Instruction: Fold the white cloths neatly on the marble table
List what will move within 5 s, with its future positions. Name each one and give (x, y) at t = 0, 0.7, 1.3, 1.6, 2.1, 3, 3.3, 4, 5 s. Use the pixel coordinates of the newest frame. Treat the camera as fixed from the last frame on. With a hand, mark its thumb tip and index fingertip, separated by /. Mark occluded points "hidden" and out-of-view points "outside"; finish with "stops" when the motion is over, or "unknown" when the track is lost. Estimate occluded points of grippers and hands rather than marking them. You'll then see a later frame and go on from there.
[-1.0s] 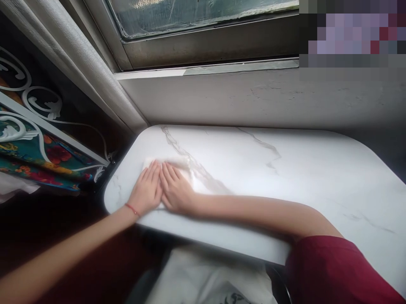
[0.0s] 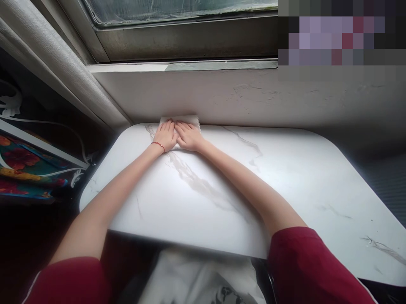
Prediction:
folded white cloth: (180, 133) (190, 182) (203, 193) (207, 170) (209, 144) (209, 135) (210, 147) (234, 209) (256, 137)
left hand: (174, 133)/(173, 124) (182, 188)/(184, 169) (195, 198)/(198, 174) (203, 172)/(204, 152) (208, 145)/(205, 130) (206, 137)/(203, 122) (208, 151)/(206, 134) (238, 222)/(240, 188) (259, 136)/(258, 122)
right hand: (177, 137)/(175, 126) (184, 198)/(182, 174) (198, 208)/(190, 181) (205, 178)/(198, 158) (208, 151)/(203, 137) (206, 142)/(203, 131) (209, 156)/(204, 140) (235, 230)/(231, 197) (259, 138)/(250, 128)

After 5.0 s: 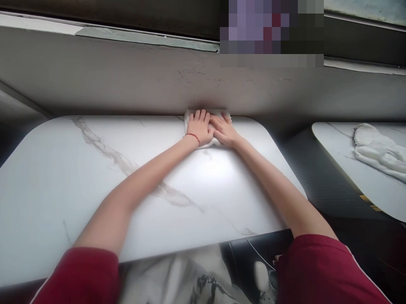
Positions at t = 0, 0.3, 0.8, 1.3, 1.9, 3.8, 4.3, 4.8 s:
folded white cloth: (208, 128) (207, 128) (214, 147) (248, 189) (253, 148) (219, 147) (219, 147) (222, 155)
left hand: (210, 128)/(208, 114) (209, 127)/(208, 114) (216, 153)/(214, 134) (256, 202)/(251, 172) (258, 157)/(252, 137) unknown
right hand: (210, 129)/(202, 119) (212, 129)/(203, 119) (221, 155)/(210, 140) (259, 203)/(249, 179) (258, 157)/(247, 142) (236, 68)/(243, 38) (228, 69)/(237, 41) (231, 114)/(231, 93)

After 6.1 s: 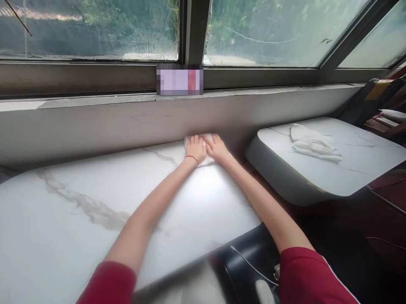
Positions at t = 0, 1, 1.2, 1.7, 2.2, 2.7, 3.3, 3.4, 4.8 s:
folded white cloth: (203, 149) (235, 202) (227, 191) (192, 156) (189, 152) (187, 159) (182, 215) (175, 209) (135, 166)
left hand: (203, 146)/(201, 139) (240, 210)/(236, 187) (228, 194)/(225, 176) (188, 156)/(186, 146) (183, 152)/(182, 143) (182, 163)/(179, 151) (176, 229)/(175, 202) (168, 219)/(166, 194) (127, 167)/(126, 155)
right hand: (206, 145)/(204, 138) (241, 205)/(234, 185) (230, 190)/(224, 174) (192, 154)/(190, 145) (188, 149)/(187, 140) (187, 159)/(184, 149) (181, 223)/(175, 200) (173, 213)/(169, 192) (132, 164)/(130, 153)

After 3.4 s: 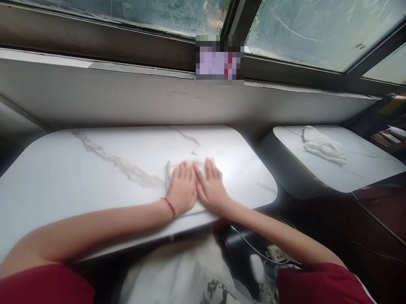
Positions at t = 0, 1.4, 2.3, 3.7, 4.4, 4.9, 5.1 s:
folded white cloth: (192, 183) (154, 140) (154, 190) (87, 149) (95, 147) (124, 209) (134, 204)
left hand: (193, 185)/(191, 166) (153, 139)/(152, 128) (148, 191)/(148, 172) (74, 148)/(77, 138) (83, 151)/(85, 138) (108, 216)/(115, 187) (122, 209)/(128, 182)
right hand: (197, 182)/(193, 165) (157, 138)/(155, 127) (152, 190)/(151, 169) (77, 158)/(72, 146) (88, 160)/(82, 148) (115, 235)/(107, 203) (127, 230)/(119, 198)

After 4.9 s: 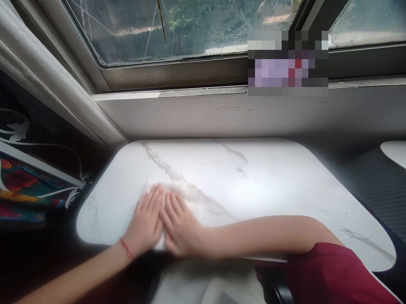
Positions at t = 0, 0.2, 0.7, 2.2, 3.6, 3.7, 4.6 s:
folded white cloth: (171, 211) (179, 209) (198, 163) (218, 212) (247, 147) (247, 147) (291, 210)
left hand: (159, 213)/(166, 190) (169, 211)/(176, 188) (193, 163)/(193, 151) (215, 217)/(213, 192) (250, 147)/(243, 139) (249, 147)/(243, 139) (301, 225)/(290, 193)
right hand: (163, 232)/(159, 202) (172, 231)/(168, 200) (194, 174)/(190, 159) (222, 232)/(207, 202) (251, 151)/(241, 142) (251, 151)/(241, 142) (304, 232)/(291, 201)

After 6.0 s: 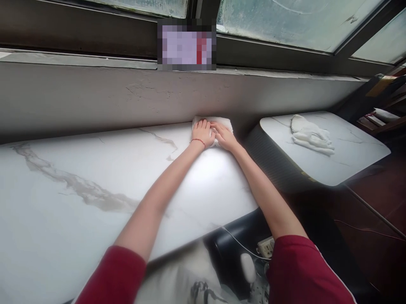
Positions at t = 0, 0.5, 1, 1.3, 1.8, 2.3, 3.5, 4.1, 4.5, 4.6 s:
folded white cloth: (213, 132) (218, 147) (192, 189) (177, 154) (164, 138) (162, 138) (126, 180) (92, 153) stops
left hand: (213, 132)/(209, 124) (218, 154)/(214, 139) (197, 201)/(194, 175) (179, 164)/(175, 146) (163, 142)/(159, 130) (161, 142)/(158, 130) (128, 187)/(123, 165) (91, 158)/(82, 143) (89, 160)/(81, 144) (88, 162)/(81, 146)
right hand: (216, 134)/(207, 127) (221, 157)/(212, 144) (197, 206)/(188, 182) (180, 169)/(171, 150) (164, 147)/(158, 134) (162, 145)/(157, 133) (129, 196)/(115, 173) (93, 161)/(82, 151) (90, 163)/(80, 151) (90, 165)/(80, 153)

